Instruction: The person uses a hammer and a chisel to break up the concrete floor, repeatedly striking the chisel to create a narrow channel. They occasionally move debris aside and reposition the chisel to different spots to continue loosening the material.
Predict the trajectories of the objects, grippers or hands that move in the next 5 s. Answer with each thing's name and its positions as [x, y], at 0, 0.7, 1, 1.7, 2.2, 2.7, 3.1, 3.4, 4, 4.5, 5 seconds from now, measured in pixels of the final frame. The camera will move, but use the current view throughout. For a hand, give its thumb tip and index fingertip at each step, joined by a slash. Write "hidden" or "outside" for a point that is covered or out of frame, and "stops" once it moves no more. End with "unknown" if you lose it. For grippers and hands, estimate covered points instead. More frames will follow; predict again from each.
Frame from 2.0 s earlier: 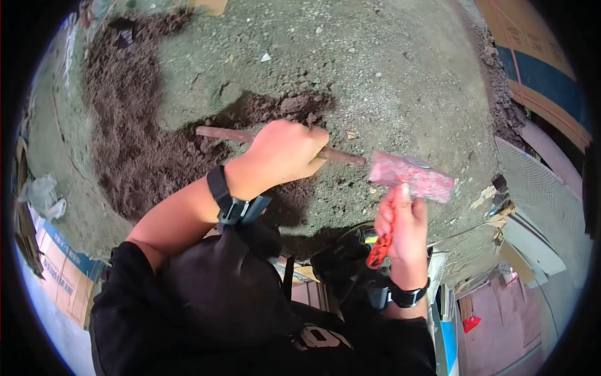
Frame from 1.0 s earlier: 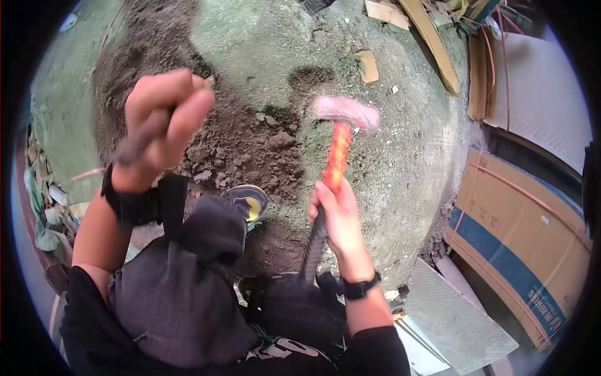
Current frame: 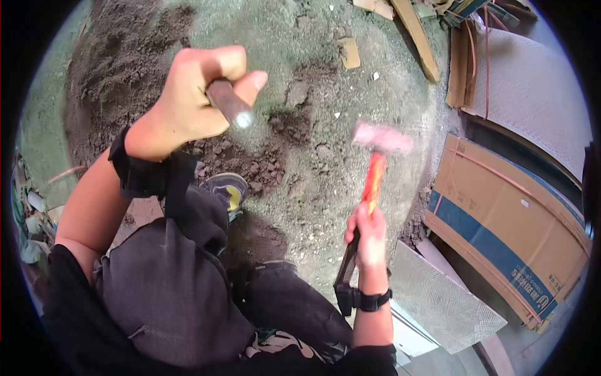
red-headed hammer with orange and black handle: [372, 188] [365, 202] [331, 193] [280, 144] [342, 221] [340, 218] [332, 214] [335, 213] [334, 208] [335, 212] [335, 215]
long rusty steel chisel: [216, 89] [237, 99] [276, 104] [253, 86] [286, 130] [291, 232] [278, 224] [308, 221] [328, 225] [330, 194] [299, 163]
left hand: [252, 72]/[210, 85] [275, 89]/[239, 95] [314, 104]/[289, 108] [290, 74]/[254, 82] [344, 136]/[294, 139] [300, 287]/[297, 277] [274, 277]/[275, 271] [325, 270]/[325, 265] [343, 273]/[342, 265] [346, 235]/[351, 228] [310, 196]/[312, 189]
right hand: [362, 205]/[356, 212] [355, 205]/[349, 220] [322, 198]/[314, 212] [293, 161]/[296, 156] [336, 234]/[346, 232] [333, 233]/[342, 232] [322, 229]/[330, 229] [326, 230]/[332, 232] [327, 230]/[333, 232] [322, 224]/[328, 222] [328, 228]/[334, 231]

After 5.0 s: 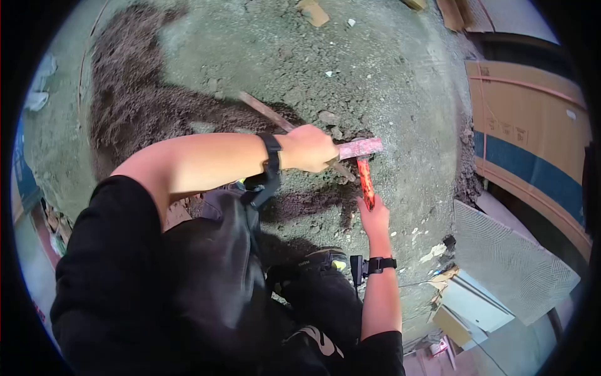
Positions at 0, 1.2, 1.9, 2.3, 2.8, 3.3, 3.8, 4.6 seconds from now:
red-headed hammer with orange and black handle: [366, 183] [401, 196] [397, 231] [401, 221] [405, 233] [368, 216] [411, 240] [404, 223]
long rusty steel chisel: [298, 133] [297, 128] [316, 123] [314, 116] [310, 119] [303, 121] [301, 119] [303, 115]
left hand: [321, 165]/[321, 158] [318, 159]/[323, 147] [334, 139]/[333, 131] [336, 127]/[335, 122] [331, 133]/[332, 127] [322, 137]/[326, 131] [321, 142]/[325, 131] [321, 135]/[326, 126]
right hand: [360, 199]/[370, 202] [386, 191]/[391, 193] [384, 225]/[381, 235] [383, 217]/[383, 229] [366, 215]/[367, 228] [341, 221]/[344, 230] [386, 238]/[391, 249] [376, 222]/[381, 231]

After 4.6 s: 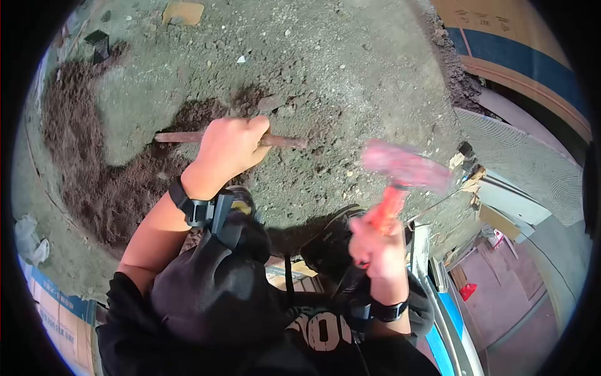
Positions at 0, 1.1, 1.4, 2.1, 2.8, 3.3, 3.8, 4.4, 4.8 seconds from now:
red-headed hammer with orange and black handle: [387, 209] [371, 194] [341, 195] [341, 191] [423, 217] [430, 216] [429, 217] [418, 177] [379, 203]
long rusty steel chisel: [231, 138] [212, 137] [210, 135] [209, 137] [219, 132] [225, 132] [227, 137] [222, 149] [229, 134]
left hand: [261, 144]/[260, 133] [264, 146]/[250, 135] [260, 143]/[249, 132] [260, 142]/[247, 132] [269, 135]/[258, 128] [271, 132]/[264, 127] [276, 140]/[266, 134] [264, 155]/[256, 144] [266, 136]/[261, 127]
right hand: [354, 221]/[363, 228] [347, 213]/[355, 209] [320, 215]/[330, 214] [319, 204]/[321, 208] [405, 231]/[409, 227] [409, 232]/[414, 233] [410, 231]/[418, 231] [423, 160]/[409, 178] [365, 196]/[373, 193]

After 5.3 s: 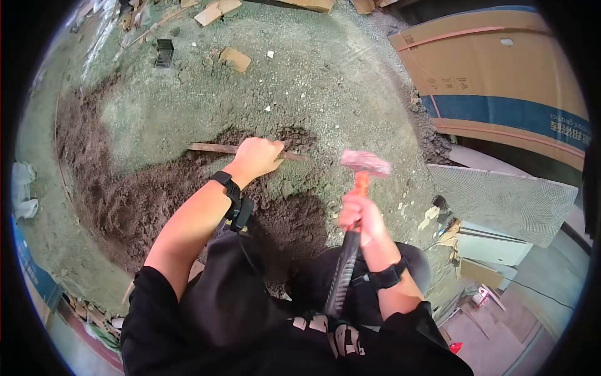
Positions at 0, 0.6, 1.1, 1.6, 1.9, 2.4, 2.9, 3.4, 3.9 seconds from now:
red-headed hammer with orange and black handle: [358, 202] [383, 198] [354, 203] [338, 206] [362, 209] [345, 205] [408, 189] [382, 266] [475, 248]
left hand: [277, 160]/[273, 152] [277, 159]/[271, 152] [274, 160]/[270, 152] [275, 159]/[268, 152] [274, 160]/[267, 154] [271, 166]/[268, 156] [394, 282]/[373, 239] [379, 334]/[373, 335] [429, 294]/[426, 277]
right hand: [348, 196]/[356, 197] [383, 175]/[392, 186] [346, 188]/[357, 193] [328, 193]/[339, 198] [360, 181]/[371, 192] [336, 194]/[341, 196] [399, 185]/[401, 188] [360, 265]/[366, 280] [460, 241]/[460, 247]

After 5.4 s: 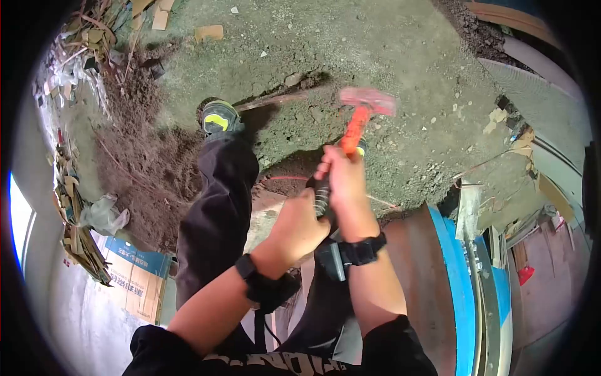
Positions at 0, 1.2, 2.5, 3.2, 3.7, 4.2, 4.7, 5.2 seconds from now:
red-headed hammer with orange and black handle: [350, 141] [403, 120] [342, 123] [378, 127] [315, 127] [320, 125] [300, 125] [425, 152]
left hand: [323, 218]/[312, 202] [369, 194]/[354, 182] [334, 199]/[325, 194] [354, 204]/[344, 195] [306, 201]/[302, 193] [301, 195]/[297, 185] [278, 192]/[277, 185] [295, 102]/[293, 91]
right hand: [327, 147]/[332, 149] [382, 121]/[386, 127] [325, 132]/[328, 136] [362, 129]/[365, 134] [301, 138]/[304, 141] [305, 133]/[306, 136] [284, 131]/[286, 132] [420, 152]/[423, 160]

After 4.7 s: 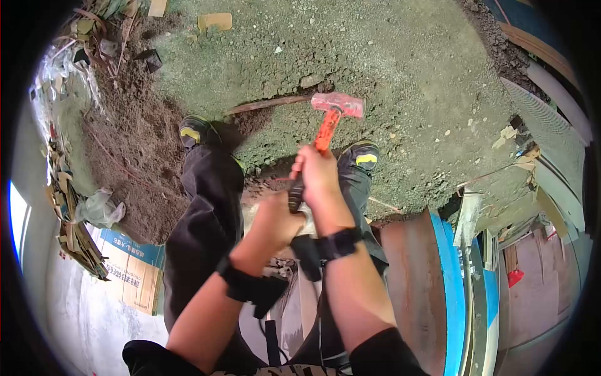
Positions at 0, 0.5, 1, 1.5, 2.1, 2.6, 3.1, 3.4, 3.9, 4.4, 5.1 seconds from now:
red-headed hammer with orange and black handle: [322, 143] [446, 180] [391, 200] [410, 212] [411, 200] [422, 202] [409, 194] [411, 192] [392, 190] [361, 188] [329, 167]
long rusty steel chisel: [269, 102] [269, 102] [274, 104] [273, 131] [350, 134] [309, 115] [294, 134] [270, 114] [274, 119] [272, 116] [278, 116]
left hand: [296, 216]/[294, 207] [314, 112]/[313, 99] [300, 107]/[300, 100] [320, 133]/[300, 134] [404, 129]/[387, 137] [359, 116]/[344, 115] [328, 149]/[331, 142] [308, 108]/[291, 110] [311, 121]/[297, 120] [297, 121]/[295, 101] [305, 259]/[299, 247]
right hand: [303, 147]/[305, 149] [440, 180]/[443, 189] [389, 209]/[387, 209] [406, 213]/[406, 215] [408, 202]/[410, 208] [420, 202]/[421, 206] [407, 195]/[407, 195] [403, 197]/[402, 195] [383, 196]/[384, 196] [350, 196]/[353, 194] [308, 176]/[314, 174]

